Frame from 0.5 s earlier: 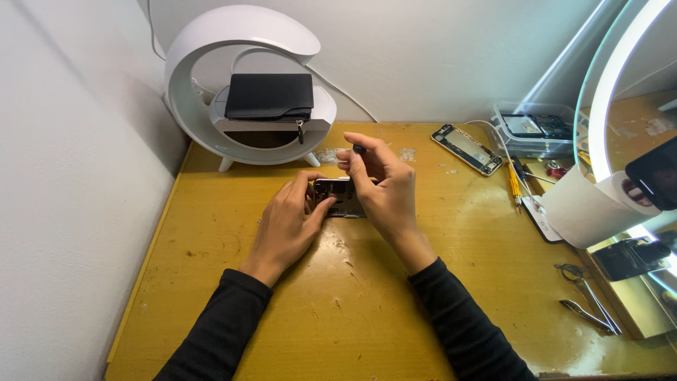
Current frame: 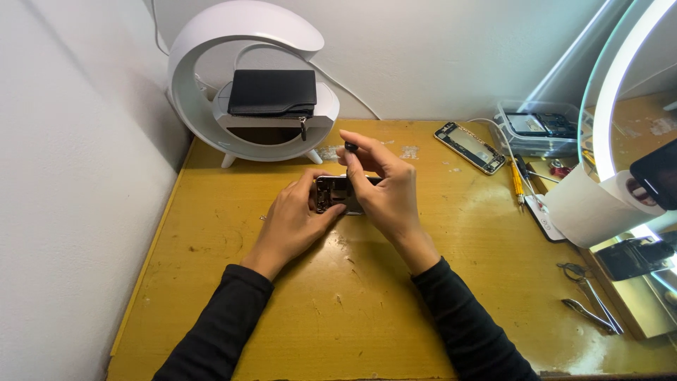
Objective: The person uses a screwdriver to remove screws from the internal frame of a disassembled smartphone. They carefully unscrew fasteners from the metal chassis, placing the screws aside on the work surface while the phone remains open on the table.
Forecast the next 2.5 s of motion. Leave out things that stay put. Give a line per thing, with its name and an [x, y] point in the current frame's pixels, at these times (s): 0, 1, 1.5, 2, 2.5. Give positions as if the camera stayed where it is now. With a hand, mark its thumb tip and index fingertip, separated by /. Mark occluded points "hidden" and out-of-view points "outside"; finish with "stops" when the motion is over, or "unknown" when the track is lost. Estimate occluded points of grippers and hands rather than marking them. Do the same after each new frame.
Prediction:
small black screwdriver: [350, 165] [352, 166] [361, 168] [370, 163] [357, 169]
left hand: [344, 211]/[332, 175] [330, 204]/[330, 191] [347, 214]/[339, 206] [350, 232]/[348, 229] [347, 234]/[346, 225]
right hand: [345, 156]/[342, 133] [343, 159]/[345, 136] [354, 157]/[363, 130] [364, 150]/[375, 126] [350, 157]/[361, 134]

